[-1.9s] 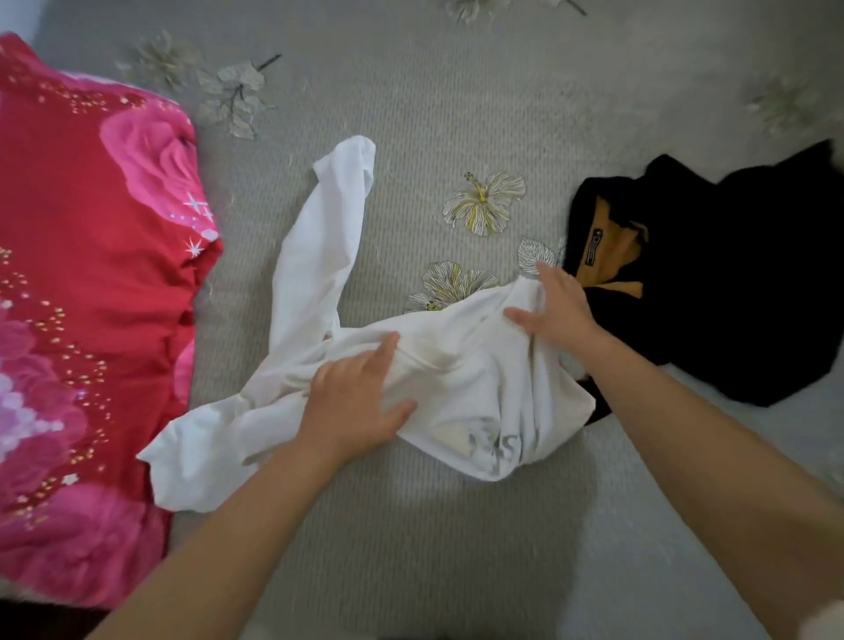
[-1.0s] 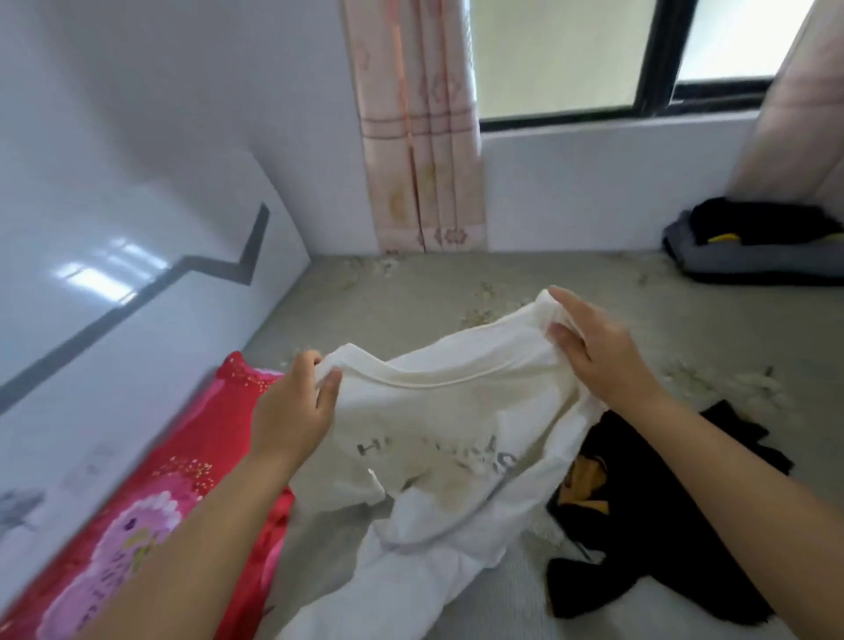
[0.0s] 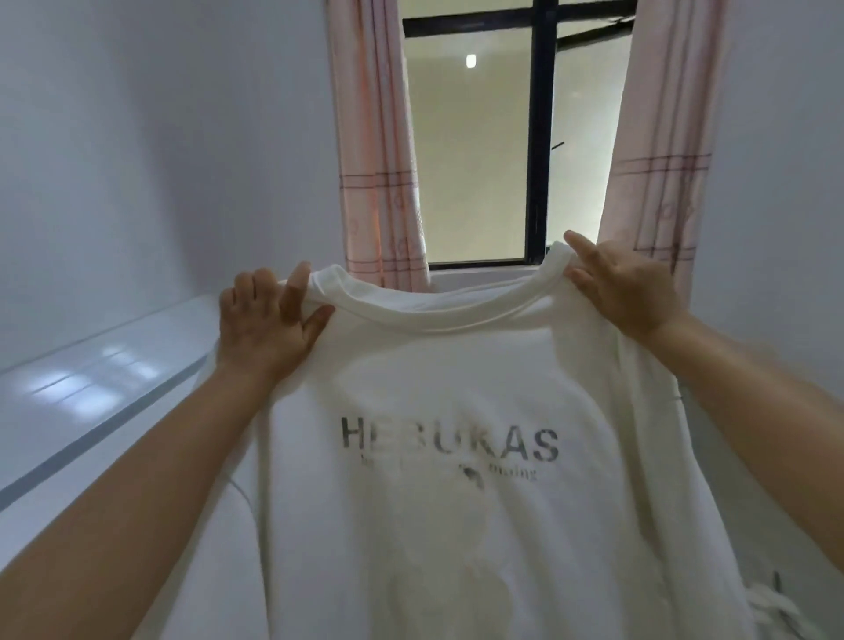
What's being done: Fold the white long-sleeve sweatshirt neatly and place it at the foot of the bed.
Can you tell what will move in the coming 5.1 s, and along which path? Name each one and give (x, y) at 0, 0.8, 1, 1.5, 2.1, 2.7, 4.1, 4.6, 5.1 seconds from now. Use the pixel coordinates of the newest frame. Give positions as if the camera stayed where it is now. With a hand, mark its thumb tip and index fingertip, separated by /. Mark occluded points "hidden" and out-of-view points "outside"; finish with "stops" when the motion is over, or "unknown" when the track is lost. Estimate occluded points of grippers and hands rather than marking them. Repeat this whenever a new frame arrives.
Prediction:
white long-sleeve sweatshirt: (448, 508) (437, 525) (434, 504) (435, 510) (446, 492) (463, 506) (526, 491) (555, 485) (507, 516)
left hand: (327, 301)/(297, 266) (388, 436)/(372, 438) (391, 420)/(375, 418) (432, 474)/(421, 474) (470, 484)/(466, 483) (483, 496)/(477, 490) (605, 524)/(591, 505) (624, 528)/(612, 505) (599, 557)/(582, 555)
right hand: (571, 256)/(567, 233) (477, 442)/(483, 424) (473, 423)/(482, 404) (478, 480)/(491, 471) (535, 454)/(548, 456) (542, 462)/(558, 459) (681, 492)/(680, 478) (732, 507)/(744, 513) (655, 570)/(662, 577)

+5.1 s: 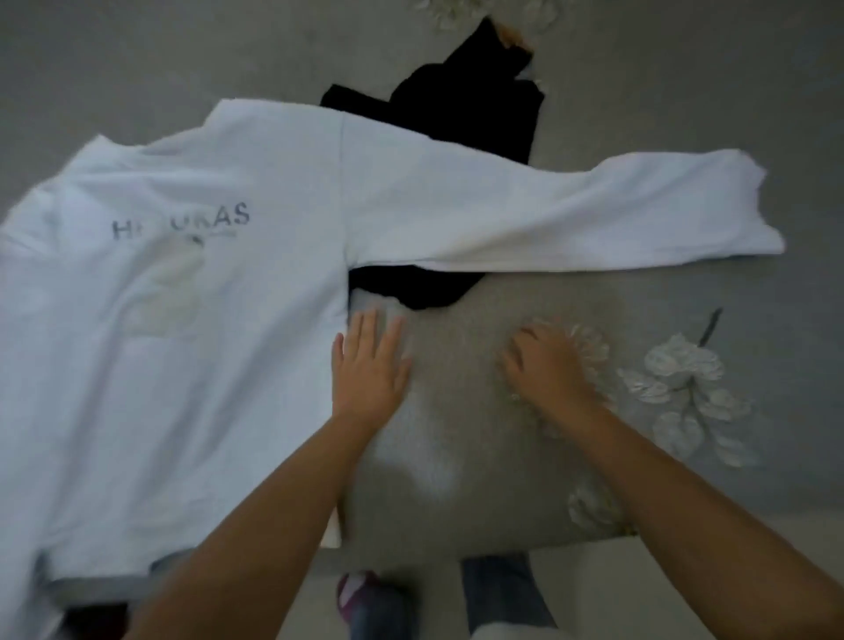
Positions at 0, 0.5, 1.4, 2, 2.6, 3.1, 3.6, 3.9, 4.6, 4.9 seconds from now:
white long-sleeve sweatshirt: (211, 337) (144, 390) (162, 457) (153, 439) (272, 327) (352, 245) (239, 274) (167, 376) (168, 394) (168, 371)
left hand: (408, 357)/(390, 336) (62, 588)/(58, 558) outside/(68, 633) (114, 624)/(104, 582) (467, 294)/(442, 295) (517, 257)/(488, 262) (395, 223)/(383, 204) (144, 319)/(143, 311) (77, 345)/(95, 326) (47, 309)/(68, 304)
right hand: (507, 350)/(518, 348) (277, 494)/(312, 453) (358, 562)/(399, 517) (374, 540)/(413, 524) (693, 266)/(738, 262) (673, 208)/(719, 187) (590, 109)/(654, 37) (185, 180)/(187, 98) (197, 339)/(228, 306) (229, 279)/(252, 289)

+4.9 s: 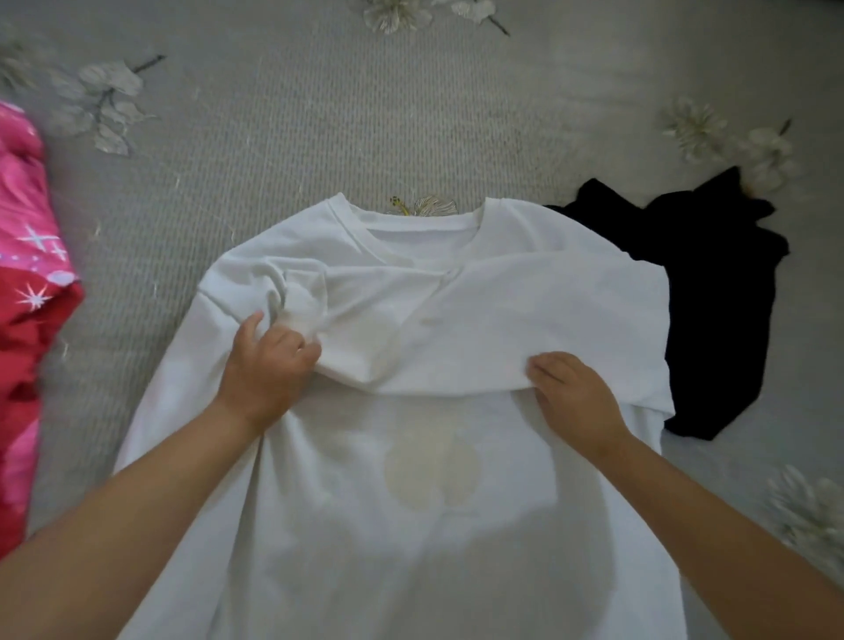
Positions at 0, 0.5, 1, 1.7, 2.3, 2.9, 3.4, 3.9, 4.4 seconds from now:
white long-sleeve sweatshirt: (442, 462) (450, 460) (457, 424) (468, 440) (471, 474) (452, 492) (329, 614) (369, 593) (483, 501)
left hand: (288, 348)/(304, 344) (333, 318)/(322, 305) (340, 270)/(311, 286) (434, 353)/(429, 322) (407, 412)/(396, 373) outside outside (122, 482)/(77, 384) (485, 320)/(473, 307)
right hand: (538, 368)/(533, 377) (580, 294)/(588, 285) (616, 253)/(634, 275) (644, 362)/(644, 372) (596, 385)/(605, 357) (342, 534)/(362, 487) (304, 549)/(329, 480) (415, 535)/(425, 472) (608, 476)/(605, 450)

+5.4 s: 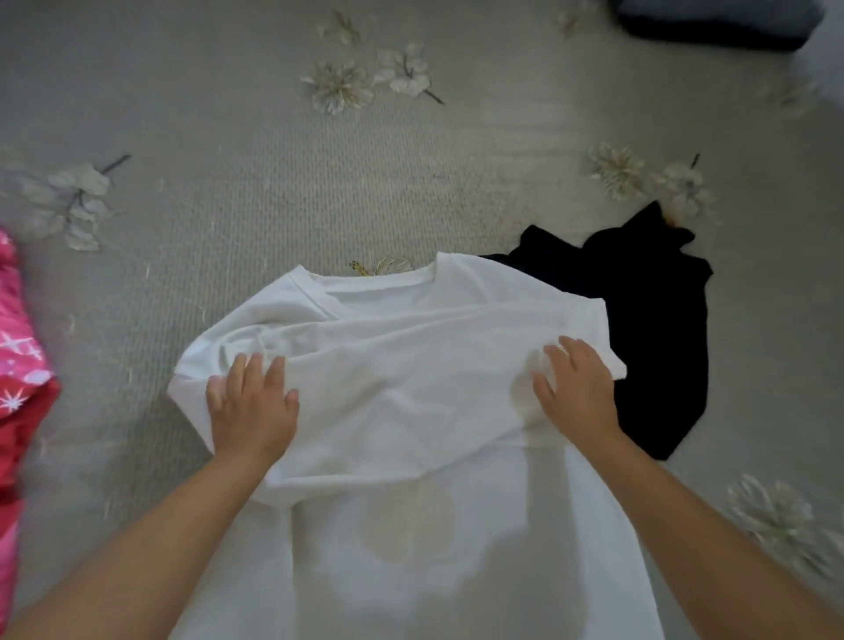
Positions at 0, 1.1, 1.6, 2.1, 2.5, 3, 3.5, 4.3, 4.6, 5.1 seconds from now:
white long-sleeve sweatshirt: (415, 495) (395, 466) (364, 491) (290, 502) (260, 508) (318, 428) (338, 458) (383, 485) (396, 495) (401, 519)
left hand: (288, 382)/(271, 346) (215, 310)/(206, 282) (175, 440)/(167, 437) (145, 466)/(122, 502) (119, 483)/(118, 517) (122, 363)/(97, 344) (238, 394)/(223, 370) (332, 415)/(322, 389) (319, 432)/(306, 392) outside
right hand: (535, 380)/(546, 374) (519, 330)/(532, 318) (217, 358)/(236, 335) (147, 303)/(148, 309) (86, 308)/(85, 332) (265, 277)/(281, 266) (287, 276)/(305, 256) (540, 327)/(537, 318) (515, 380)/(530, 354) (578, 613)/(584, 573)

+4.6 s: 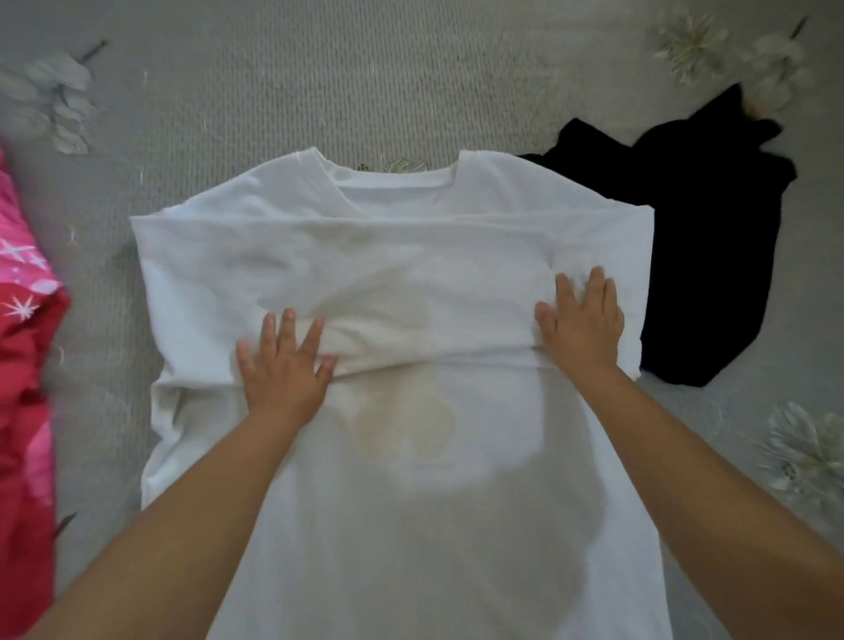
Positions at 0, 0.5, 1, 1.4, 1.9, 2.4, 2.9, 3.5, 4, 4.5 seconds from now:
white long-sleeve sweatshirt: (409, 416) (414, 439) (395, 514) (391, 584) (395, 577) outside (393, 476) (391, 275) (393, 291) (395, 288)
left hand: (330, 351)/(315, 310) (271, 594)/(240, 550) outside outside outside outside (103, 484)/outside (166, 139)/(59, 95) (266, 224)/(250, 205) (227, 322)/(197, 300)
right hand: (542, 302)/(562, 274) (592, 535)/(601, 499) outside/(646, 637) outside outside outside (695, 349)/(794, 306) (548, 118)/(577, 91) (500, 188)/(519, 165) (534, 291)/(569, 267)

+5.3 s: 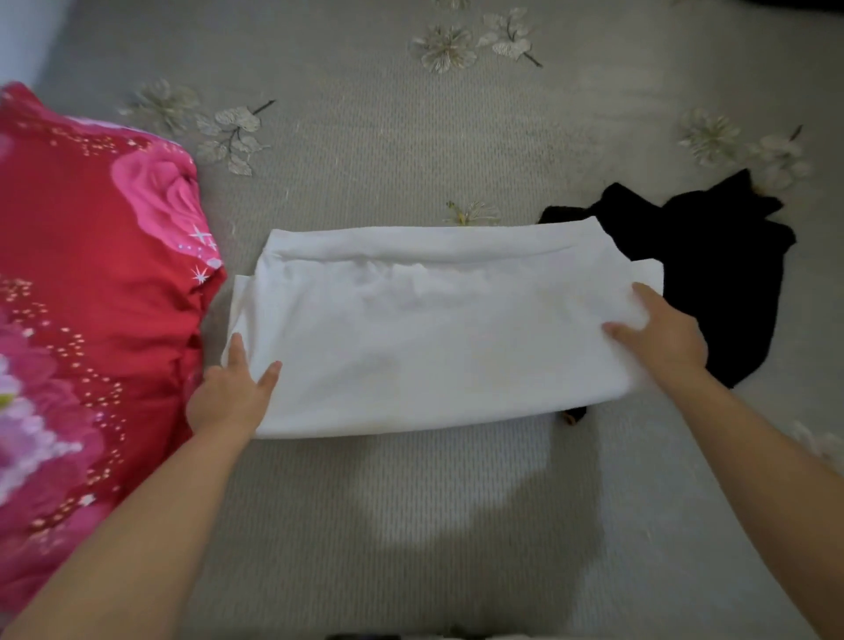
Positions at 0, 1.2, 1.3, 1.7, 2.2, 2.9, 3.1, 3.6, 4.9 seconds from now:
white long-sleeve sweatshirt: (442, 330) (482, 493) (503, 487) (503, 487) (360, 505) (249, 472) (243, 465) (257, 441) (345, 548)
left hand: (275, 363)/(231, 336) (570, 458)/(622, 425) (575, 454)/(643, 436) (582, 459)/(619, 457) (471, 440)/(538, 434) (191, 365)/(255, 364) (182, 361)/(234, 367) (190, 421)/(182, 362) (286, 521)/(307, 412)
right hand: (605, 320)/(640, 285) (584, 539)/(634, 527) (586, 537)/(634, 523) (581, 546)/(603, 522) (466, 540)/(540, 498) (164, 507)/(239, 451) (149, 516)/(218, 455) (288, 515)/(343, 501) (400, 577)/(476, 517)

